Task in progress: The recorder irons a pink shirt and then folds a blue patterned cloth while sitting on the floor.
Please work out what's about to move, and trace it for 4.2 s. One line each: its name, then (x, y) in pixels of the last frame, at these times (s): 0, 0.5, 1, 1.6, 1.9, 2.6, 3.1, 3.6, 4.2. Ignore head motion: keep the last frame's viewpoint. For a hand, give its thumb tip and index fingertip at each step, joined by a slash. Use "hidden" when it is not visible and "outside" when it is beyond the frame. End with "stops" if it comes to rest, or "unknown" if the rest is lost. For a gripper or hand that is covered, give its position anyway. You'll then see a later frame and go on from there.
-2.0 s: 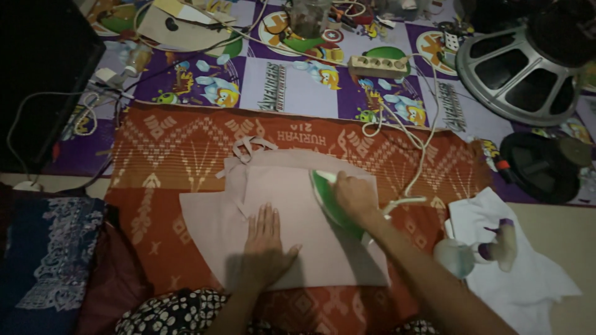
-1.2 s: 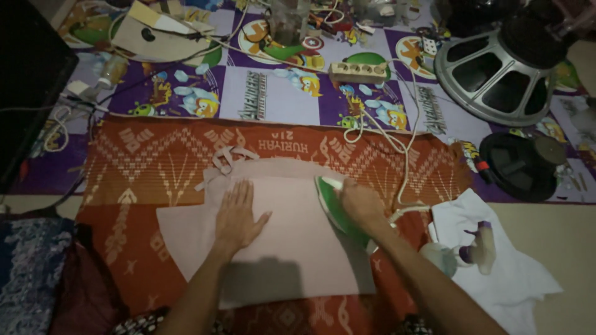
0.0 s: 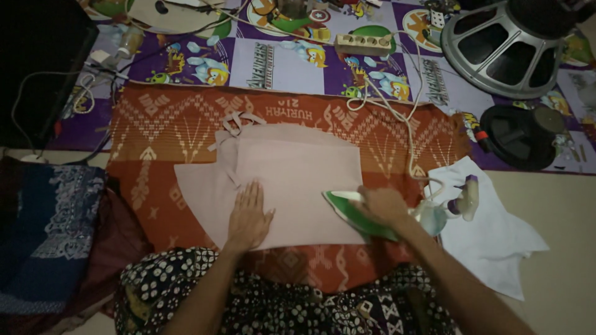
green and white iron: (361, 214) (309, 230) (285, 236) (339, 239) (278, 243) (357, 234) (296, 178) (292, 151) (351, 151)
left hand: (273, 209)/(259, 184) (242, 249)/(247, 211) (226, 257)/(241, 213) (221, 260)/(239, 213) (221, 261)/(239, 212) (228, 252)/(235, 210) (271, 202)/(250, 175) stops
right hand: (350, 201)/(359, 195) (296, 228)/(304, 215) (270, 236)/(278, 225) (323, 236)/(332, 227) (263, 242)/(274, 236) (344, 225)/(356, 218) (282, 167)/(303, 170) (276, 136)/(296, 143) (338, 135)/(354, 136)

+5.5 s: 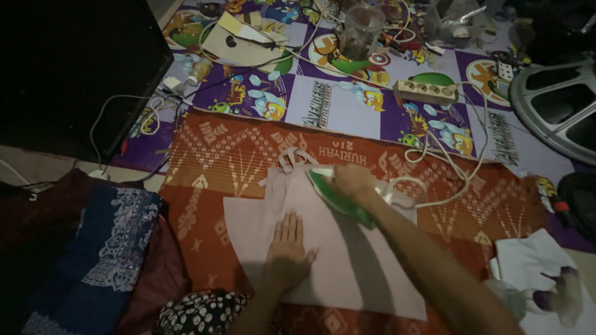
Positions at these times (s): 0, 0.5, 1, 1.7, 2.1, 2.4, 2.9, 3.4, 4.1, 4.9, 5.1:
green and white iron: (341, 194) (377, 215) (371, 207) (354, 191) (416, 205) (430, 188) (429, 150) (452, 172) (447, 176) stops
left hand: (316, 247)/(296, 216) (316, 250)/(298, 219) (317, 248)/(298, 217) (316, 248)/(298, 216) (316, 245)/(298, 214) (317, 244)/(298, 212) (320, 244)/(302, 211) (348, 238)/(346, 210) outside/(401, 314) (410, 300)/(408, 289) (401, 292)/(393, 296)
right hand: (322, 181)/(341, 184) (360, 202)/(376, 201) (356, 195)/(375, 192) (339, 176)/(360, 183) (402, 188)/(421, 193) (427, 173)/(437, 175) (442, 160)/(453, 157) (453, 190)/(466, 184) (414, 222)/(414, 231) (405, 212)/(407, 218) (404, 210)/(405, 214)

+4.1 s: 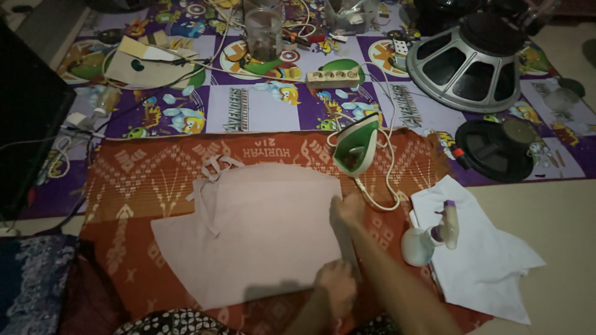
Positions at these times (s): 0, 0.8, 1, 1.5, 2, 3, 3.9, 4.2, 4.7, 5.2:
pink shirt: (263, 234) (259, 237) (257, 237) (246, 232) (232, 243) (220, 243) (228, 241) (230, 241) (233, 239) (234, 236)
left hand: (345, 309)/(343, 284) (344, 270)/(341, 260) (336, 264)/(331, 270) (292, 277)/(284, 280) (202, 303)/(194, 302) (210, 272)/(195, 240) (195, 250)/(177, 248) (196, 245)/(194, 243) (200, 241)/(198, 244) (199, 234)/(205, 230)
right hand: (335, 198)/(338, 206) (330, 191)/(335, 196) (330, 189)/(333, 193) (300, 176)/(302, 180) (203, 197)/(212, 200) (221, 241)/(223, 216) (253, 233)/(257, 240) (251, 233)/(254, 238) (250, 232)/(256, 232) (253, 226)/(258, 213)

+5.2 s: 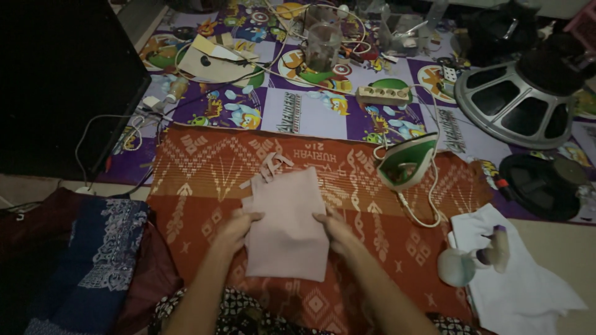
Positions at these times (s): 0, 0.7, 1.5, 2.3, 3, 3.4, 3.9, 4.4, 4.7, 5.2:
pink shirt: (287, 223) (344, 233) (474, 246) outside outside (567, 290) (532, 273) (534, 277) (525, 279) (560, 281)
left hand: (264, 213)/(267, 212) (315, 212)/(322, 203) (444, 211)/(451, 198) outside (587, 282)/(583, 272) (548, 269)/(535, 251) (524, 281)/(483, 257) (513, 292)/(478, 270) (510, 298)/(489, 287) (540, 306)/(500, 264)
right hand: (313, 214)/(315, 205) (385, 223)/(389, 203) (545, 241)/(547, 214) outside outside outside (575, 283)/(563, 289) (580, 314)/(576, 313) (571, 324)/(569, 314) (526, 274)/(527, 264)

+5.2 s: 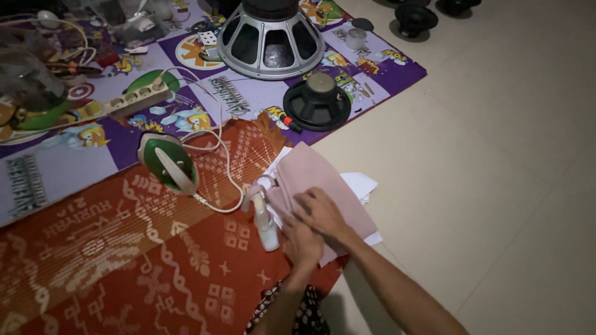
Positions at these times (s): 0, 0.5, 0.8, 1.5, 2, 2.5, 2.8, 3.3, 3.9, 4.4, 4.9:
left hand: (318, 229)/(281, 214) (311, 253)/(289, 229) (323, 253)/(303, 235) (320, 253)/(291, 216) (299, 218)/(295, 199) (292, 211)/(275, 184) (298, 212)/(284, 181) (303, 214)/(293, 196) (320, 225)/(310, 194) (257, 200)/(254, 183) (117, 278)/(115, 254)
right hand: (297, 210)/(298, 198) (257, 191)/(253, 183) (247, 205)/(237, 194) (273, 150)/(271, 146) (330, 192)/(335, 181) (329, 208)/(337, 191) (311, 232)/(313, 203) (305, 240)/(304, 218) (308, 233)/(308, 209) (271, 194)/(272, 180) (138, 274)/(147, 250)

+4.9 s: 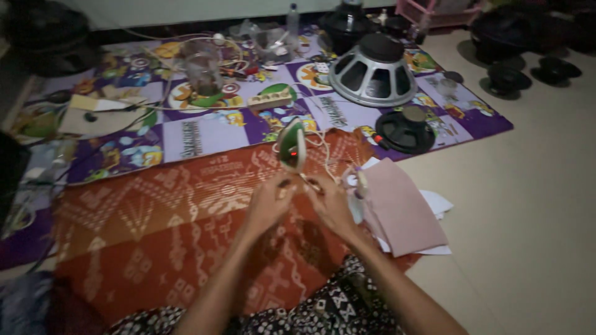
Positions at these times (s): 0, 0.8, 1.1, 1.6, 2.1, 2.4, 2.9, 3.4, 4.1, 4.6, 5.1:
blue patterned cloth: (26, 302) (26, 302) (26, 302) (26, 302) (26, 302) (26, 302) outside (168, 271) (230, 263) (247, 259) (254, 256)
left hand: (293, 188)/(290, 177) (208, 252)/(203, 242) (165, 266)/(164, 258) (63, 314)/(59, 306) outside outside outside (103, 277)/(116, 270) (216, 273)/(213, 262) (210, 272)/(212, 263) (212, 284)/(205, 281)
right hand: (307, 189)/(310, 179) (219, 255)/(227, 238) (185, 268)/(194, 248) (87, 319)/(103, 295) outside/(54, 328) outside outside (154, 255)/(151, 257) (222, 283)/(234, 254) (272, 242)/(270, 243) (288, 254)/(295, 257)

